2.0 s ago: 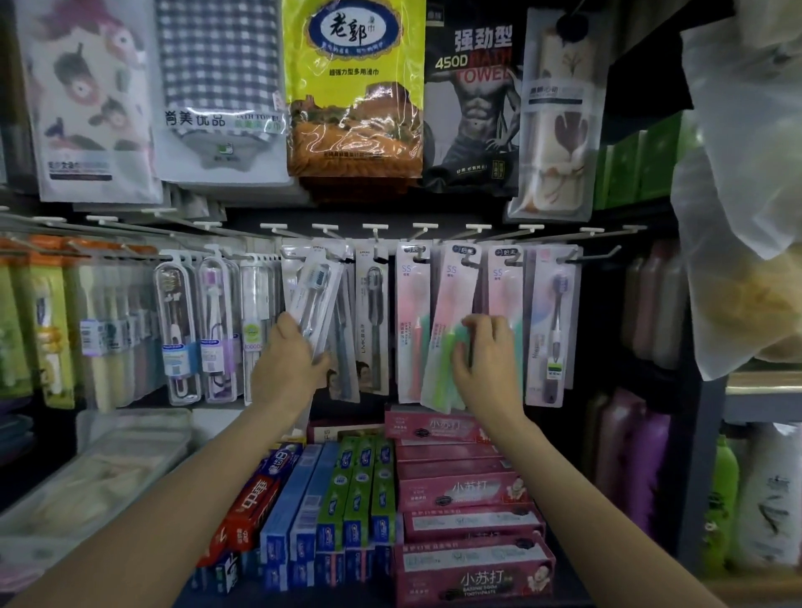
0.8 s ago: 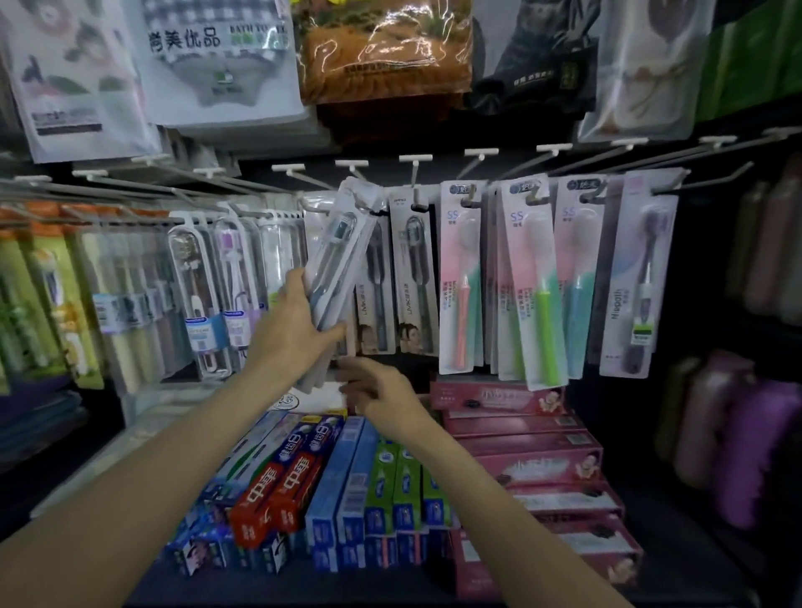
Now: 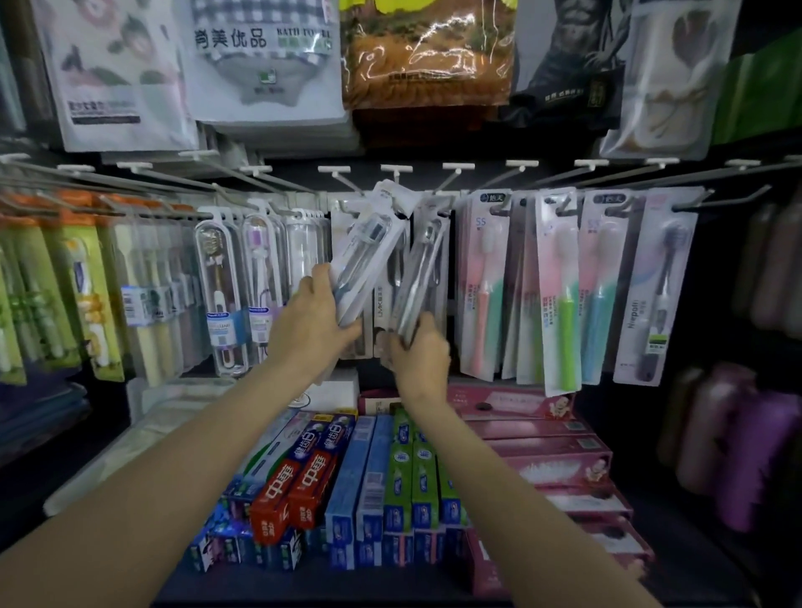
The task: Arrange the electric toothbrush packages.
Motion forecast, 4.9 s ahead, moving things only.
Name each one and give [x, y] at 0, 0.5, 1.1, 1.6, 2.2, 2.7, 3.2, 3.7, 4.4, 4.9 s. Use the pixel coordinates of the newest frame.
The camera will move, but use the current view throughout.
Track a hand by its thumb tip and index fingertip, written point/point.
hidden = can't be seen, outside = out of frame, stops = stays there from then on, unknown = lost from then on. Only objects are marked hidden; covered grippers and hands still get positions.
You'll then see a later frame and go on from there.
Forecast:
white pack with blue-grey toothbrush: [365, 261] [373, 269] [394, 290] [401, 292] [398, 285] stops
white pack with dark grey toothbrush: [421, 278] [438, 275] [443, 267] stops
pastel pack with pink toothbrush: [485, 286] [485, 286] [485, 286] [485, 286] [485, 286] [492, 286] [472, 259] [492, 263] [549, 248] [549, 248]
pastel pack with green toothbrush: [560, 291] [560, 291] [560, 291] [560, 291] [560, 291] [560, 291] [560, 291] [560, 291] [526, 265] [522, 266]
pastel pack with teal toothbrush: [601, 288] [601, 288] [601, 288] [601, 288] [601, 288] [601, 288] [601, 288] [610, 287] [640, 287] [640, 287]
pale pack with purple toothbrush: [657, 288] [657, 288] [657, 288] [657, 288] [657, 288] [657, 288] [657, 288] [657, 288] [681, 273] [674, 294]
left hand: [360, 317]/[329, 268] [390, 326]/[348, 286] [334, 338]/[316, 295] [289, 367]/[277, 327] [344, 373]/[339, 337] [494, 336]/[465, 298] [442, 307]/[425, 297] [465, 300]/[435, 270] [529, 323]/[503, 301] [521, 323]/[500, 305]
right hand: [392, 331]/[405, 328] [432, 346]/[458, 311] [381, 292]/[422, 256] [396, 258]/[416, 249] [453, 319]/[451, 284] [587, 344]/[577, 335] [575, 331]/[558, 327] [599, 342]/[596, 319] [708, 355]/[718, 325] [666, 361]/[677, 306]

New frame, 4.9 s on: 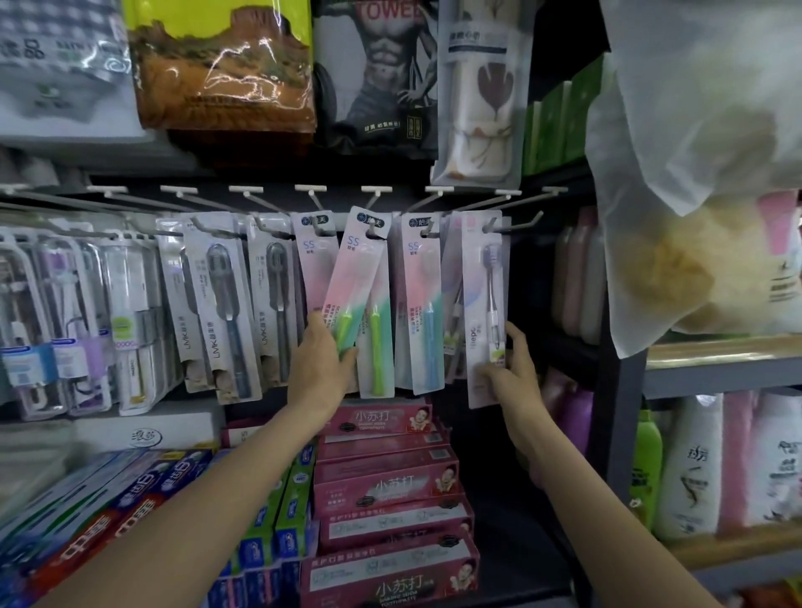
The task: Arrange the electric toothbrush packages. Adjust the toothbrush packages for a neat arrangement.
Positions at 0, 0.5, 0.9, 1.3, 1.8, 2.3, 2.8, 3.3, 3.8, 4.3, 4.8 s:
pale pack with purple toothbrush: [486, 308] [506, 289] [471, 306] [515, 318] [504, 294] [511, 301] [500, 282] stops
pale pack with brown toothbrush: [466, 305] [466, 305] [466, 305] [466, 305] [466, 305] [466, 305] [458, 287] [465, 269] [474, 300] [471, 293] [463, 295]
right hand: [483, 370]/[491, 319] [518, 347]/[530, 313] [501, 369]/[495, 320] [519, 361]/[535, 334] [509, 333]/[524, 294] [510, 337]/[526, 308] [438, 319]/[482, 302] [465, 334]/[493, 299] [476, 365]/[505, 326] [457, 326]/[489, 303] [462, 307]/[492, 299]

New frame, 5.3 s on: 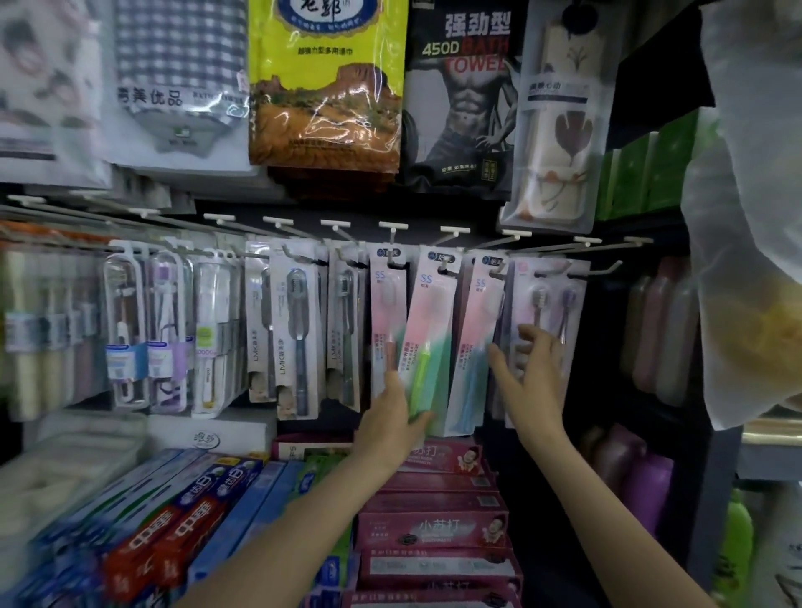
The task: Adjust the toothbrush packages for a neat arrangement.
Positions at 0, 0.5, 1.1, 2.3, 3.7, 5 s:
white pack with brown toothbrush: [259, 322] [259, 322] [259, 322] [249, 314] [283, 324] [248, 309]
pastel pack with pink toothbrush: [388, 320] [379, 332] [363, 296] [398, 337] stops
pastel pack with green toothbrush: [429, 336] [437, 338] [454, 312] [427, 346] stops
pale pack with brown toothbrush: [533, 326] [526, 344] stops
left hand: [436, 404]/[410, 385] [388, 354]/[354, 323] [349, 333]/[339, 324] [159, 409]/[173, 369] [128, 409]/[148, 357] [258, 402]/[286, 355]
right hand: [490, 343]/[516, 324] [415, 343]/[462, 316] [452, 349]/[474, 326] [229, 374]/[250, 345] [268, 383]/[288, 372] [313, 369]/[364, 353]

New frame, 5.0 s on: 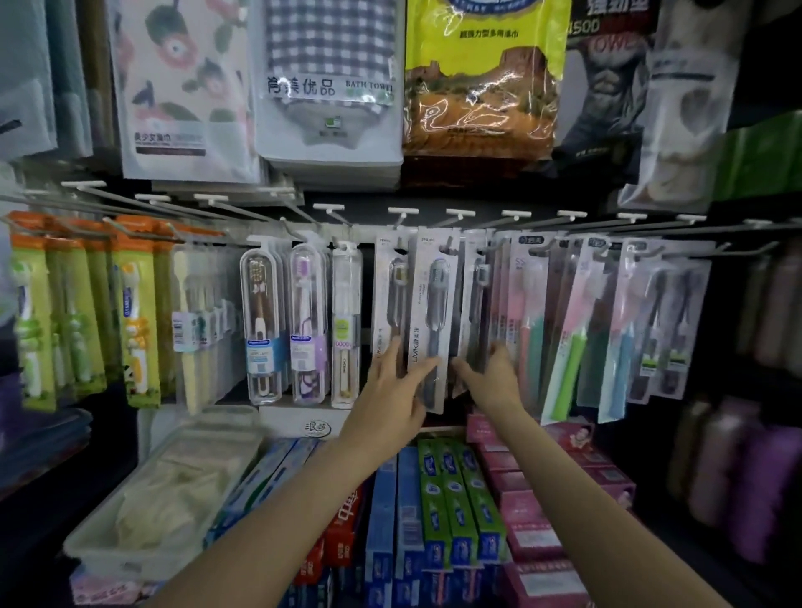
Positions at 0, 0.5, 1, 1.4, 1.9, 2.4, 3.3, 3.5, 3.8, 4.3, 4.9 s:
pastel pack with green toothbrush: [576, 330] [576, 330] [590, 312] [590, 325] [585, 340] hidden hidden hidden hidden hidden hidden
yellow pack with green kids' toothbrush: [33, 311] [33, 311] [33, 311] [33, 311] [33, 311] [20, 294] [60, 293] [57, 291] [56, 288] [46, 286] [39, 285]
yellow pack with blue kids' toothbrush: [79, 311] [79, 311] [79, 311] [79, 311] [79, 311] [79, 311] [76, 269] [87, 254] [96, 255] [92, 259] [88, 273]
yellow pack with orange kids' toothbrush: [138, 311] [138, 311] [138, 311] [138, 311] [138, 311] [107, 308] outside stops
left hand: [419, 391]/[442, 345] [415, 378]/[418, 352] [438, 385]/[442, 355] [428, 407]/[428, 369] [193, 396]/[171, 346] [20, 380]/[7, 329] [46, 339]/[29, 292] [54, 342]/[24, 291] [70, 334]/[25, 278] [49, 333]/[14, 279] [28, 301]/[67, 308]
right hand: [453, 357]/[491, 339] [464, 358]/[500, 338] [537, 383]/[545, 353] [568, 396]/[573, 360] [363, 378]/[366, 341] [84, 365]/[101, 332] [64, 310]/[74, 268] [54, 286]/[81, 246] [50, 289]/[89, 264] [39, 291]/[81, 262] [57, 313]/[68, 285]

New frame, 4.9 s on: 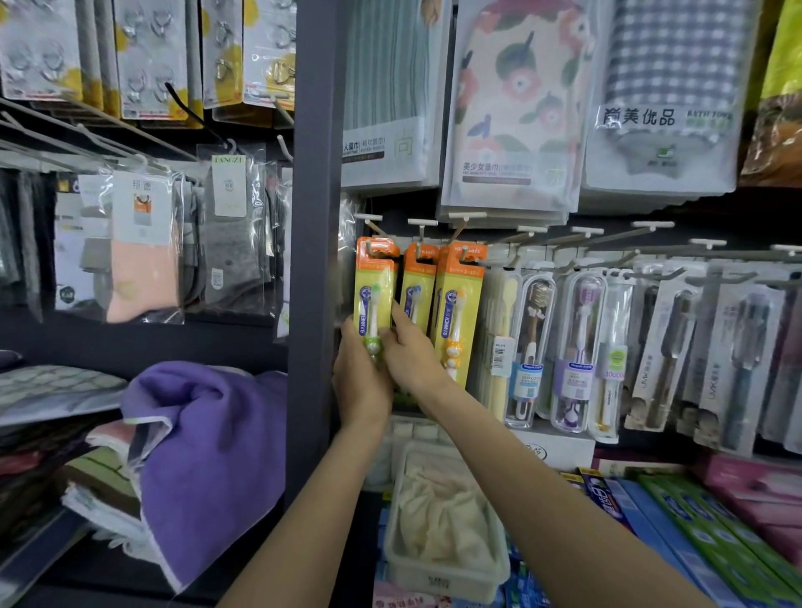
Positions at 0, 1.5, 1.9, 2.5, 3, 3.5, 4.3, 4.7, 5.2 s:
yellow pack with green kids' toothbrush: [373, 303] [366, 304] [368, 310] [372, 326] [372, 326] [376, 285] [378, 284] [367, 320] [367, 320]
yellow pack with blue kids' toothbrush: [416, 295] [413, 298] [414, 311] [415, 322] [415, 322] [415, 322] hidden hidden hidden
yellow pack with blue kids' toothbrush: hidden [408, 452] [408, 452] [426, 473] [448, 378] [438, 330] [413, 336] [413, 313] [429, 269]
yellow pack with orange kids' toothbrush: [457, 320] [457, 320] [457, 320] [457, 320] [457, 320] [457, 320] [467, 340] [460, 332] [464, 328]
left hand: [372, 319]/[386, 326] [381, 341]/[351, 311] [374, 359]/[345, 320] [382, 427]/[343, 387] [394, 363]/[389, 316] [381, 325]/[375, 277] [383, 313]/[364, 248] [407, 349]/[413, 297] [429, 272]/[405, 228]
right hand: [386, 330]/[379, 303] [387, 321]/[436, 292] [388, 353]/[411, 341] [466, 500]/[453, 480] [457, 396]/[455, 354] [441, 356]/[454, 325] [467, 296]/[467, 271] [454, 317]/[486, 265] [453, 287]/[481, 238]

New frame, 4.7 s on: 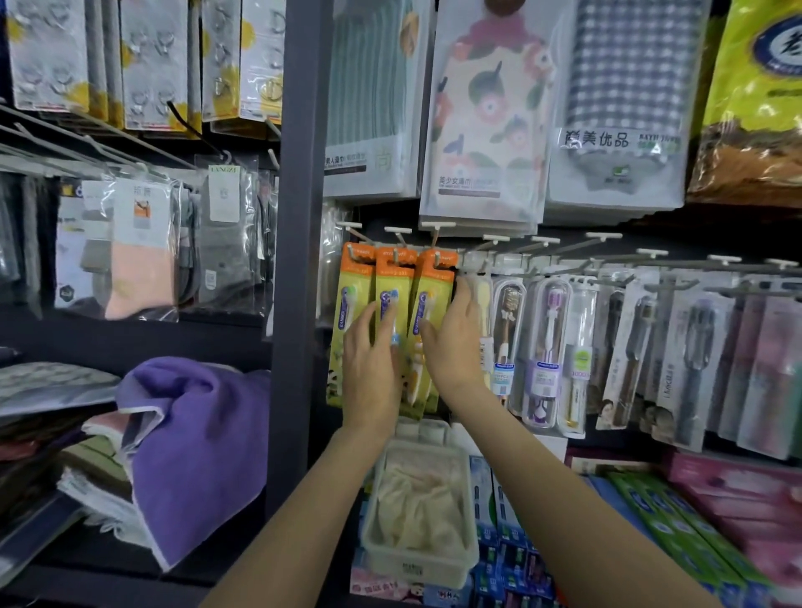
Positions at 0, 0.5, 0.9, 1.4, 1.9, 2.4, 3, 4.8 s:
yellow pack with green kids' toothbrush: [351, 323] [351, 323] [351, 323] [351, 323] [351, 323] [356, 288] [357, 286] [353, 322]
yellow pack with blue kids' toothbrush: [391, 313] [406, 273] [408, 279] [408, 279] [396, 303] [391, 330] stops
left hand: [385, 347]/[391, 298] [406, 276]/[385, 235] [404, 270]/[396, 237] [399, 264]/[398, 237] [380, 284]/[381, 251] [367, 296]/[334, 249] [366, 293]/[336, 251] [356, 415]/[365, 372]
right hand: [429, 317]/[458, 270] [427, 289]/[454, 245] [438, 291]/[452, 239] [438, 289]/[452, 239] [428, 306]/[454, 256] [420, 296]/[455, 240] [409, 299]/[454, 242] [402, 425]/[414, 377]

